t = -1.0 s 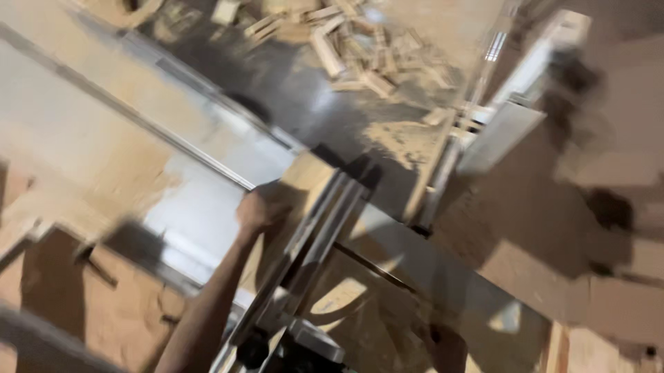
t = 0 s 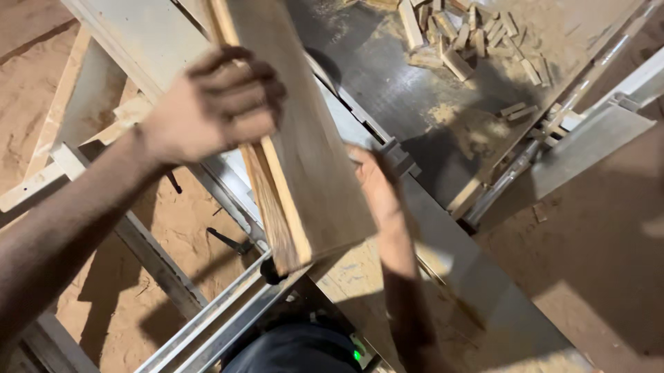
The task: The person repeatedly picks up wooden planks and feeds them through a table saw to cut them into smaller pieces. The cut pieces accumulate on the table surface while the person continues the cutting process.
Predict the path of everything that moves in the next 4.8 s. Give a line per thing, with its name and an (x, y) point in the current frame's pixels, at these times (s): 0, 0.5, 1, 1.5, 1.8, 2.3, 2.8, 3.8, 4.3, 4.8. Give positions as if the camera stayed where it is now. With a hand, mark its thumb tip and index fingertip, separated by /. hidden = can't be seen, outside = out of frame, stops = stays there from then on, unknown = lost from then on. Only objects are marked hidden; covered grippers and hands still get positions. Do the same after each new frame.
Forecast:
stack of short wooden planks: (290, 130) (387, 110) (370, 132) (367, 138) (370, 146) (354, 159) (360, 169) (351, 178) (347, 180) (344, 182)
left hand: (259, 103)/(277, 111) (336, 127)/(351, 115) (350, 128)/(371, 149) (356, 144)/(370, 169) (360, 142)/(376, 168) (344, 150)/(330, 170) (349, 178)/(336, 178) (336, 184)/(332, 171) (342, 184)/(330, 174) (347, 179)/(340, 166)
right hand: (368, 149)/(332, 141) (367, 134)/(382, 122) (341, 192)/(360, 173) (322, 204)/(327, 197) (330, 234)/(331, 232) (421, 141)/(435, 131) (396, 122)/(405, 119) (382, 122)/(404, 137) (395, 129)/(399, 132) (385, 131)/(394, 129)

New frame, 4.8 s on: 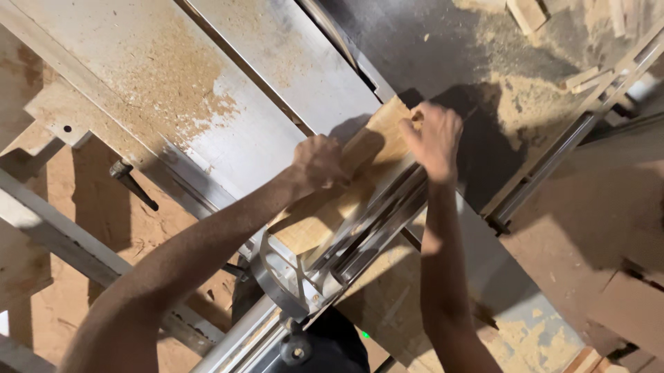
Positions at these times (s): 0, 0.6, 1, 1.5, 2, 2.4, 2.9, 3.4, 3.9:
stack of short wooden planks: (348, 181) (351, 171) (347, 159) (337, 162) (321, 159) (322, 159) (326, 155) (324, 164) (11, 213)
sliding saw table with aluminium crosscut fence: (355, 240) (365, 219) (369, 209) (367, 204) (368, 196) (351, 201) (349, 199) (351, 201) outside
curved metal flip stop: (278, 278) (278, 278) (278, 278) (278, 278) (278, 278) (278, 278) (316, 270) (349, 289) hidden
left hand: (352, 177)/(342, 156) (350, 169)/(333, 158) (347, 152)/(336, 141) (339, 153)/(327, 146) (329, 153)/(304, 154) (330, 152)/(307, 145) (336, 151)/(307, 141) (339, 146)/(324, 132) (108, 280)/(17, 282)
right hand: (406, 118)/(416, 114) (345, 212)/(349, 207) (345, 215)/(345, 205) (348, 216)/(348, 206) (344, 220)/(344, 210) (338, 230)/(323, 218) (370, 331)/(367, 300) (341, 295)/(340, 270) (177, 364)/(192, 293)

